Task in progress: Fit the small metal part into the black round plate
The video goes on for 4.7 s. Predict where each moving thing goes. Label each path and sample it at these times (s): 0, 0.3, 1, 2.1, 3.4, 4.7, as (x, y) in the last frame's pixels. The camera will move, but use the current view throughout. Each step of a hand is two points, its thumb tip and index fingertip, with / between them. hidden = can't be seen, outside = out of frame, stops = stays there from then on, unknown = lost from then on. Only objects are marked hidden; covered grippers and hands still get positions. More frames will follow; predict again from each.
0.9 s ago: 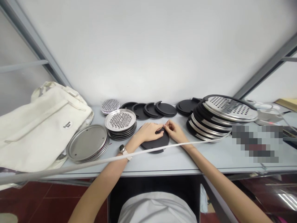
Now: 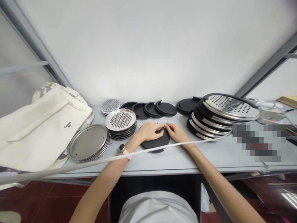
left hand: (163, 131)/(159, 132) (163, 131)/(159, 132) (163, 132)/(160, 132) (161, 130)/(168, 119) (163, 129)/(166, 122) (163, 129)/(168, 122)
right hand: (165, 125)/(168, 131) (165, 126)/(167, 132) (166, 128)/(168, 133) (165, 127)/(161, 128) (165, 127)/(163, 130) (165, 127)/(164, 132)

